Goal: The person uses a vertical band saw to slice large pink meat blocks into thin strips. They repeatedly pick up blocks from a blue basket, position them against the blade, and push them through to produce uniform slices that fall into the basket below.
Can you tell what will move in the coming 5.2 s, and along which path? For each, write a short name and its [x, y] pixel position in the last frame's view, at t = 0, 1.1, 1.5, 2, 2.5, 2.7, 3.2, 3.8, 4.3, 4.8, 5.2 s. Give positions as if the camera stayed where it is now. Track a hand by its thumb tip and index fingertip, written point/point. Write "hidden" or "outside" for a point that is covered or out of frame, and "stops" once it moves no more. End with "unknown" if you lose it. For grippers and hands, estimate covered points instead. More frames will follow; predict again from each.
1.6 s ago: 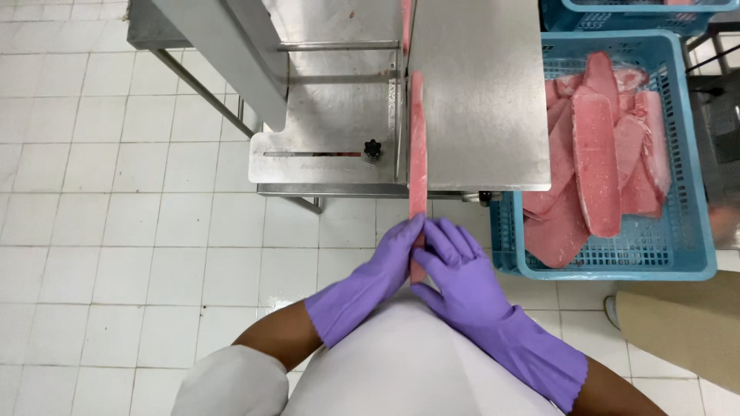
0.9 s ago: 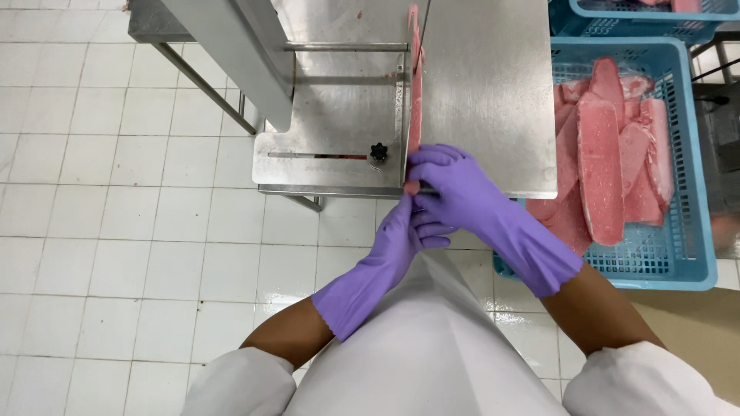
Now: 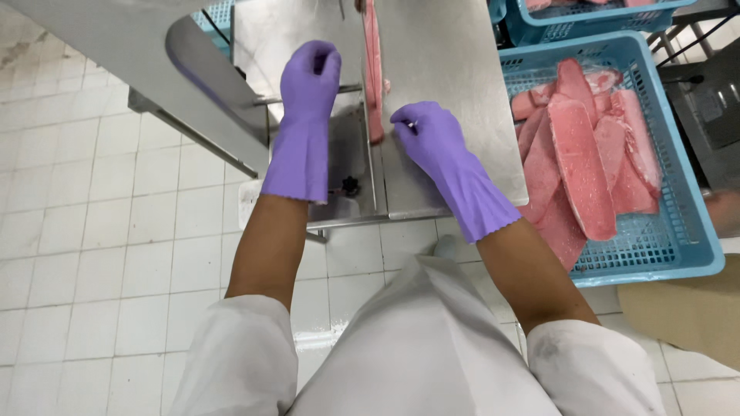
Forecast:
narrow pink meat strip: [372, 67] [384, 9] [381, 26] [381, 26] [381, 26] [381, 26] hidden hidden hidden hidden hidden
oblong pink meat slab: [582, 168] [582, 168] [582, 168] [582, 146] [575, 172] [575, 171] [500, 220] [445, 220] [411, 213] [401, 165] [391, 95]
left hand: [329, 44]/[331, 34] [356, 52]/[351, 29] [308, 69]/[305, 79] [321, 87]/[319, 73] [313, 97]/[315, 80] [300, 132]/[298, 114] [396, 191]/[458, 212] [425, 235]/[452, 235] [401, 236]/[400, 236] [393, 225]/[394, 221] [385, 232]/[391, 224]
right hand: [398, 123]/[390, 121] [383, 33]/[393, 35] [465, 35]/[468, 22] [564, 194]/[620, 175] [560, 193]/[576, 187] [567, 202]/[579, 196] [560, 168]/[561, 176] [438, 165]/[408, 143] [431, 326]/[413, 280] [413, 263]/[396, 218] [401, 180]/[387, 133]

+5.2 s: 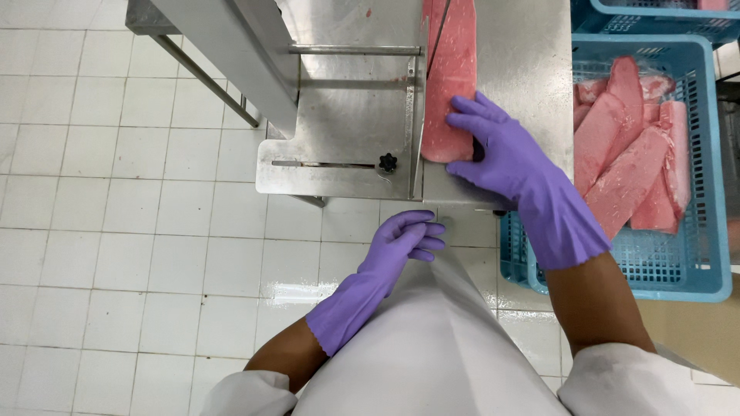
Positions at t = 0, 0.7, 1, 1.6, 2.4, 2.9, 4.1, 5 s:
oblong pink meat slab: [451, 72] [476, 43] [472, 165] [453, 179] [456, 42] [452, 176] [449, 64] [445, 200]
left hand: [425, 226]/[431, 217] [420, 228]/[431, 216] [436, 213]/[455, 216] [447, 228]/[444, 233] [442, 233]/[454, 225] [450, 218]/[459, 217] [435, 224]/[450, 220] [455, 241]/[463, 243]
right hand: [452, 172]/[448, 117] [467, 134]/[462, 92] [460, 267]/[460, 223] [454, 275]/[444, 240] [454, 74]/[447, 49] [454, 283]/[453, 257] [449, 111]/[452, 84] [446, 307]/[441, 282]

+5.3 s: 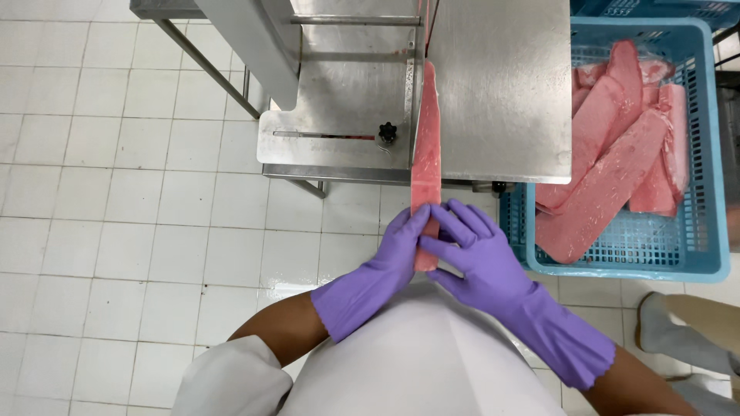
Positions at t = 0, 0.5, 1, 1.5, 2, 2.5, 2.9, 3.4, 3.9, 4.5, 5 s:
oblong pink meat slab: [427, 165] [429, 70] [427, 28] [435, 8] [446, 6] [441, 159] [431, 137] [427, 29] outside outside outside
left hand: [432, 206]/[438, 208] [421, 175]/[445, 179] [424, 183]/[440, 178] [424, 184]/[441, 184] [424, 186]/[439, 187] [447, 192]/[458, 194] [419, 180]/[428, 181] [408, 177]/[423, 175] outside outside outside
right hand: [426, 270]/[416, 240] [433, 180]/[423, 145] [435, 118]/[435, 92] [438, 60]/[437, 53] [457, 71]/[431, 12] [432, 269]/[433, 238] [421, 238]/[414, 203] [419, 154]/[416, 136] [425, 78]/[422, 79] [459, 111]/[457, 104] [591, 174]/[627, 167]

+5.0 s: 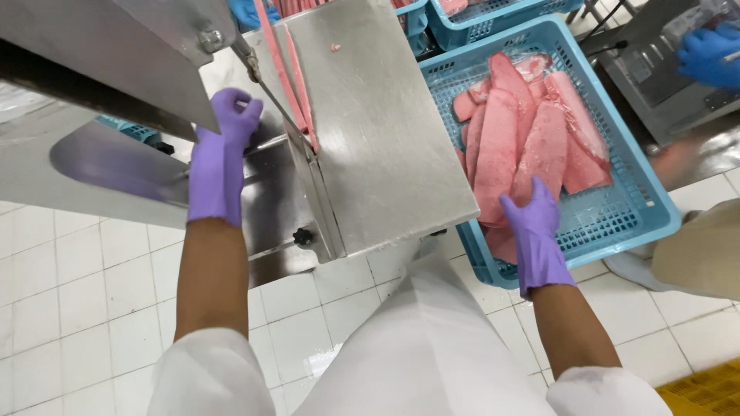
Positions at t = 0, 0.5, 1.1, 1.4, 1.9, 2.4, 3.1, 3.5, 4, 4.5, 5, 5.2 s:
long tapered pink meat slab: [539, 168] [539, 168] [539, 168] [539, 183] [570, 168] [505, 169] [394, 230] [370, 218] [357, 239] [341, 192] [314, 112] [317, 109]
pale pink meat slab: [495, 156] [491, 146] [472, 155] stops
left hand: [263, 102]/[256, 100] [247, 213]/[240, 196] [244, 233]/[241, 219] [245, 238]/[242, 225] [246, 264]/[248, 251] [445, 286]/[443, 230] [390, 267]/[391, 265] [389, 311]/[387, 291] [373, 330]/[376, 311] [357, 287]/[359, 270] [332, 297]/[339, 279] [331, 295]/[339, 278]
right hand: [504, 193]/[533, 175] [468, 184]/[522, 160] [505, 173]/[511, 169] [519, 209]/[547, 203] [570, 209]/[582, 200] [510, 227]/[521, 204] [445, 360]/[420, 311] [418, 335]/[396, 302] [408, 356]/[385, 318] [393, 294]/[368, 251] [339, 158]/[321, 121] [336, 151]/[319, 114]

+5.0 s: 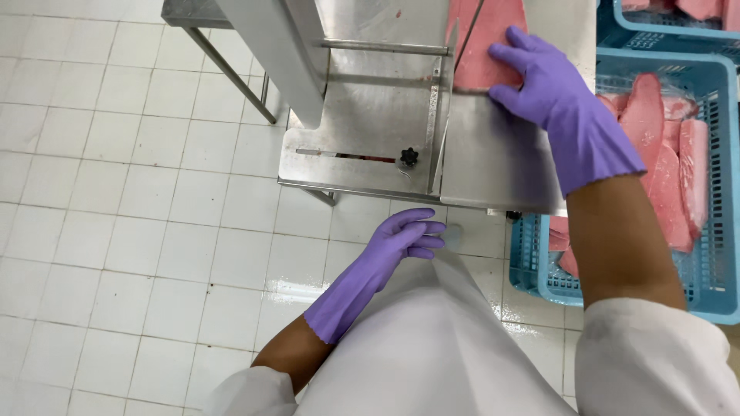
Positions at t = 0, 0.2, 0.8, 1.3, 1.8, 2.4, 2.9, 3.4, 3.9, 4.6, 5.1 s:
long tapered pink meat slab: [486, 35] [490, 34] [482, 207] [474, 134] [483, 36] [497, 186] [460, 211] [475, 90] [482, 48] [460, 216] [456, 192]
left hand: [423, 225]/[433, 212] [423, 223]/[433, 212] [465, 293]/[471, 276] [457, 240]/[459, 229] [442, 224]/[449, 212] [482, 272]/[480, 257] [452, 329]/[465, 307] [459, 278]/[476, 257] [451, 234]/[465, 220] [457, 342]/[471, 330] [455, 314]/[464, 300]
right hand: [494, 94]/[493, 47] [496, 85]/[495, 38] [482, 332]/[485, 298] [482, 251]/[484, 207] [492, 84]/[490, 42] [488, 313]/[488, 287] [476, 336]/[470, 307] [482, 192]/[484, 140] [484, 98]/[485, 61] [461, 349]/[465, 313] [459, 314]/[458, 273]

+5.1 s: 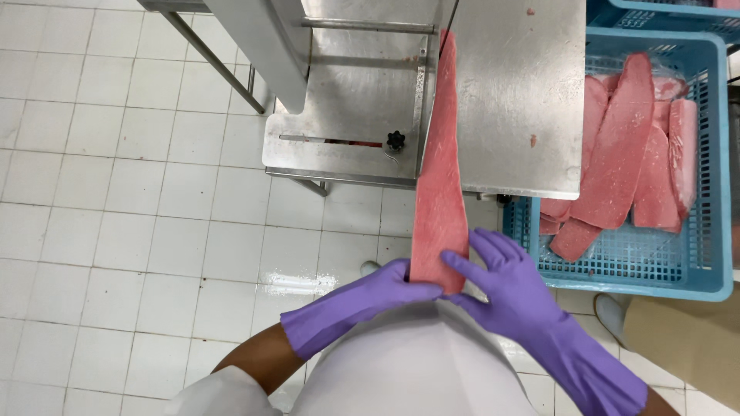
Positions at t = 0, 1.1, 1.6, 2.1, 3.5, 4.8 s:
long tapered pink meat slab: [441, 173] [461, 27] [474, 90] [442, 214] [451, 30] [433, 226]
left hand: [442, 298]/[452, 284] [436, 236]/[447, 218] [435, 193]/[451, 195] [458, 295]/[458, 286] [429, 228]/[439, 219] [446, 270]/[450, 264]
right hand: [446, 298]/[444, 256] [468, 66]/[468, 36] [472, 192]/[474, 166] [452, 344]/[449, 316] [460, 82]/[462, 45] [435, 330]/[433, 297]

